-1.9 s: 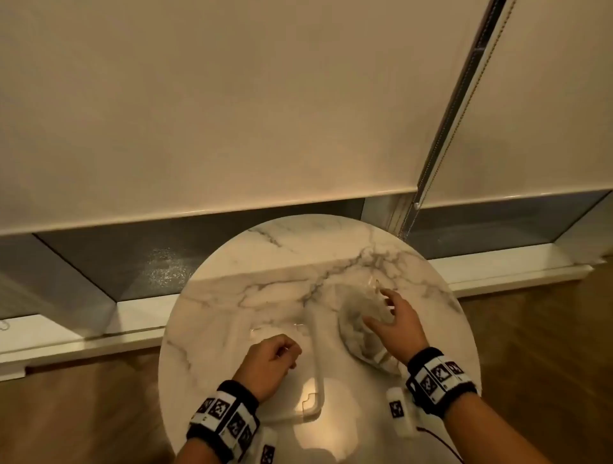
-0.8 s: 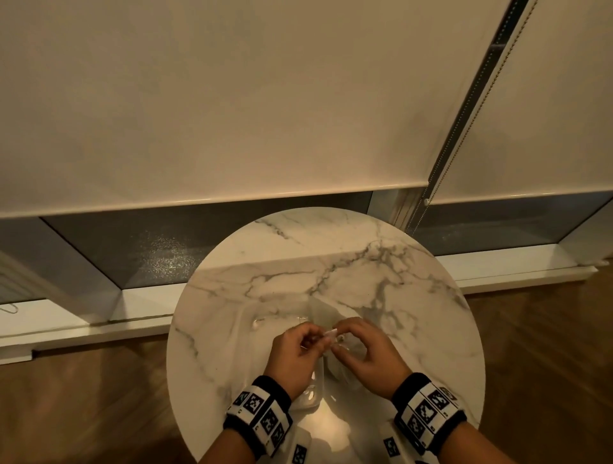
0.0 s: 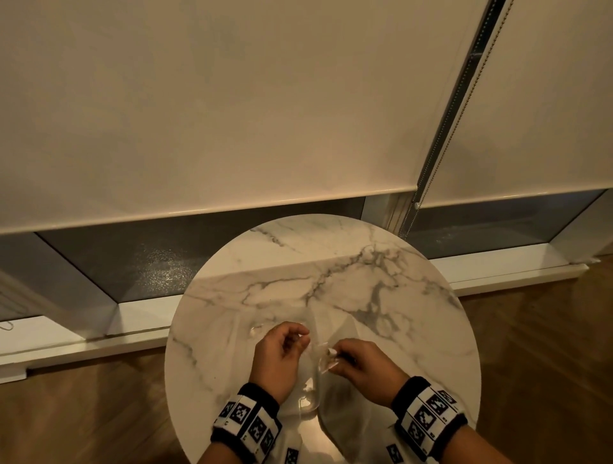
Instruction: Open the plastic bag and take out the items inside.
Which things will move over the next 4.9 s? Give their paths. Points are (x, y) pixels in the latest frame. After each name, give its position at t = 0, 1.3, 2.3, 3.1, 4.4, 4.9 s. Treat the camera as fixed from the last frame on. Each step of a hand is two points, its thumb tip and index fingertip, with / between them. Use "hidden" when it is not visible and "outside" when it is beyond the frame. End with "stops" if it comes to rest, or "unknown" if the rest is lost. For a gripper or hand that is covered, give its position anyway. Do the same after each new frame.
clear plastic bag: (343, 397) (345, 405) (347, 404) (363, 384) (352, 366) (376, 319)
left hand: (305, 337)/(309, 332) (319, 355)/(323, 353) (326, 359)/(326, 374) (288, 327)/(293, 340) (315, 340)/(318, 336) (335, 259)/(340, 271)
right hand: (329, 365)/(333, 366) (332, 360)/(344, 374) (336, 362)/(348, 375) (353, 351)/(356, 363) (393, 322)/(392, 331) (410, 271)/(413, 282)

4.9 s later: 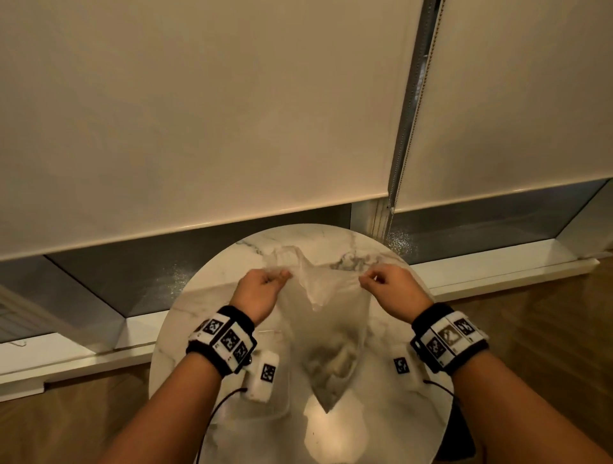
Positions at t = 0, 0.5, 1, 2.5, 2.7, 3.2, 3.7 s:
clear plastic bag: (326, 325) (343, 276) (360, 323) (373, 322) (377, 318) (367, 308) (370, 314)
left hand: (286, 269)/(292, 280) (306, 277)/(315, 281) (360, 363)/(365, 370) (345, 298)/(341, 291) (358, 312)/(339, 297) (373, 329)/(371, 328) (379, 373)/(360, 341)
right hand: (360, 278)/(363, 288) (381, 286)/(381, 287) (366, 383)/(369, 346) (359, 383)/(358, 385) (368, 378)/(351, 360) (384, 351)/(361, 348) (398, 314)/(390, 305)

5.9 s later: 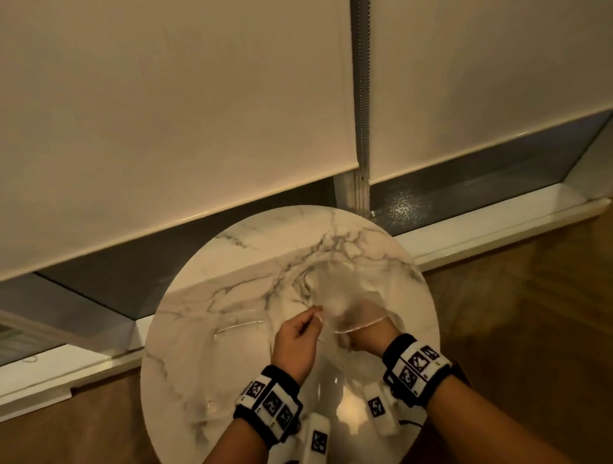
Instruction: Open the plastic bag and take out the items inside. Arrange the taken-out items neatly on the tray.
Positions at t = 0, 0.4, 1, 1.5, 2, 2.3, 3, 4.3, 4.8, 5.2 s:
clear plastic bag: (347, 301) (339, 278) (372, 308) stops
clear plastic tray: (235, 364) (235, 364) (235, 364) (245, 357) (272, 355) (271, 350) stops
bunch of tea bags: hidden (356, 319) (321, 283) (282, 314) (248, 316) (180, 329) (182, 386) (191, 374) (181, 378) (181, 378)
white tea bag: hidden hidden hidden hidden hidden hidden hidden (222, 349) (225, 335) (233, 328)
left hand: (320, 316)/(329, 306) (315, 291)/(335, 300) (225, 378)/(217, 367) (209, 396)/(206, 374) (237, 380)/(232, 360) (198, 351)/(229, 360) (188, 370)/(201, 360) (207, 365)/(203, 355) (233, 374)/(234, 363) (237, 373)/(234, 359)
right hand: (342, 322)/(343, 315) (355, 332)/(351, 331) (316, 288)/(307, 283) (279, 323)/(272, 318) (249, 320)/(243, 317) (181, 338)/(170, 331) (166, 364)/(177, 377) (264, 336)/(259, 337) (255, 334)/(255, 339) (266, 325)/(255, 327)

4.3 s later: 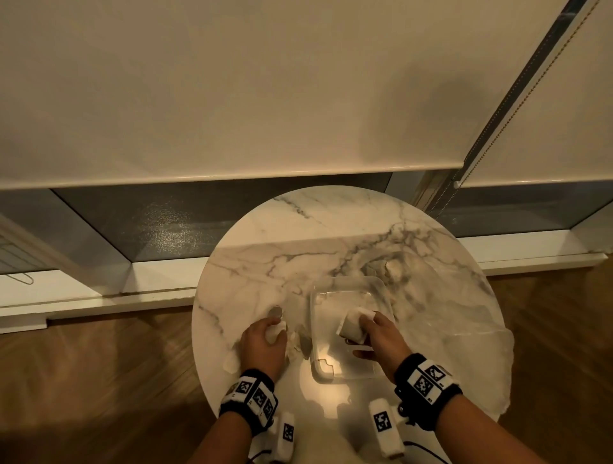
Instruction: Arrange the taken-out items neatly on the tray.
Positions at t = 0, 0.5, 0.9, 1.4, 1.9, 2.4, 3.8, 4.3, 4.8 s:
white tea bag: (353, 325) (337, 313) (327, 308) (325, 295) stops
white tea bag: hidden hidden hidden hidden hidden hidden (319, 328) (326, 324) (342, 316)
left hand: (284, 333)/(280, 322) (310, 348)/(311, 337) (316, 348)/(313, 333) (316, 346)/(313, 331) (317, 349)/(316, 334) (300, 336)/(303, 330) (315, 323)/(315, 323) (312, 318)/(310, 316) (318, 326)/(310, 313)
right hand: (363, 317)/(354, 317) (340, 313)/(338, 317) (337, 304)/(328, 304) (332, 293)/(335, 288) (335, 294)/(341, 291) (344, 307)/(348, 299) (318, 337)/(319, 307) (336, 323)/(333, 321) (343, 310)/(344, 321)

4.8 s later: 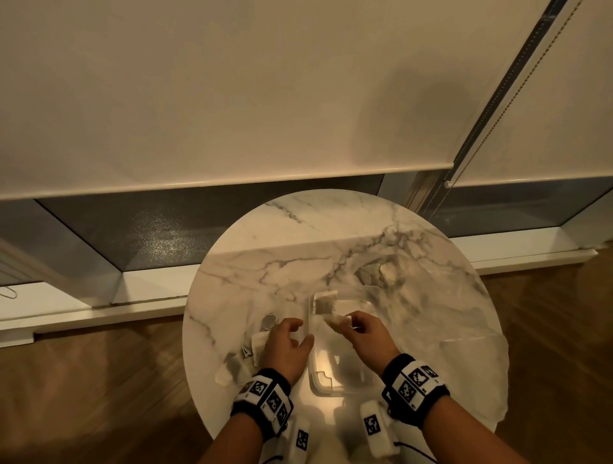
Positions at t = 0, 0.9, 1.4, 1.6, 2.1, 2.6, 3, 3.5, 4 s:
white tea bag: (336, 323) (324, 313) (323, 310) stops
left hand: (312, 334)/(304, 321) (314, 350)/(310, 336) stops
right hand: (337, 317)/(339, 328) (333, 309)/(329, 312) (331, 306)/(329, 304) (331, 307)/(337, 301) (327, 309)/(333, 302) (326, 305)/(332, 301) (331, 299)/(333, 301) (325, 301)/(330, 301) (327, 299)/(333, 301)

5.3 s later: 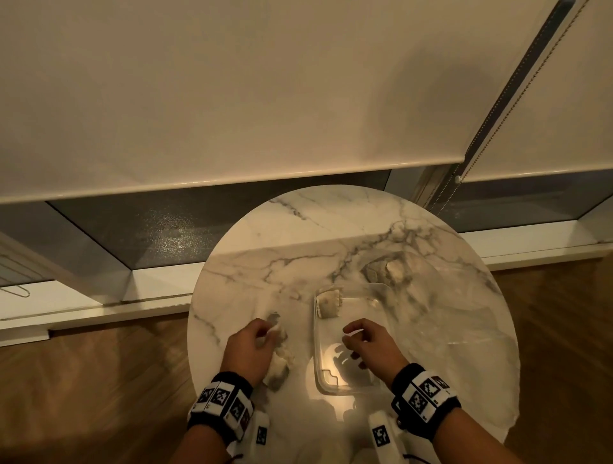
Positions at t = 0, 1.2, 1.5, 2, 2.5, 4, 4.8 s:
white tea bag: (275, 335) (341, 327) (334, 328) (329, 318) (327, 314) (328, 312) (330, 309)
left hand: (275, 330)/(275, 331) (325, 347)/(314, 335) (321, 351)/(313, 338) stops
right hand: (344, 337)/(344, 332) (346, 332)/(348, 331) (340, 333)/(342, 337) (334, 321)/(335, 323) (329, 310)/(337, 307) (335, 308)/(343, 304) (335, 298)/(339, 302)

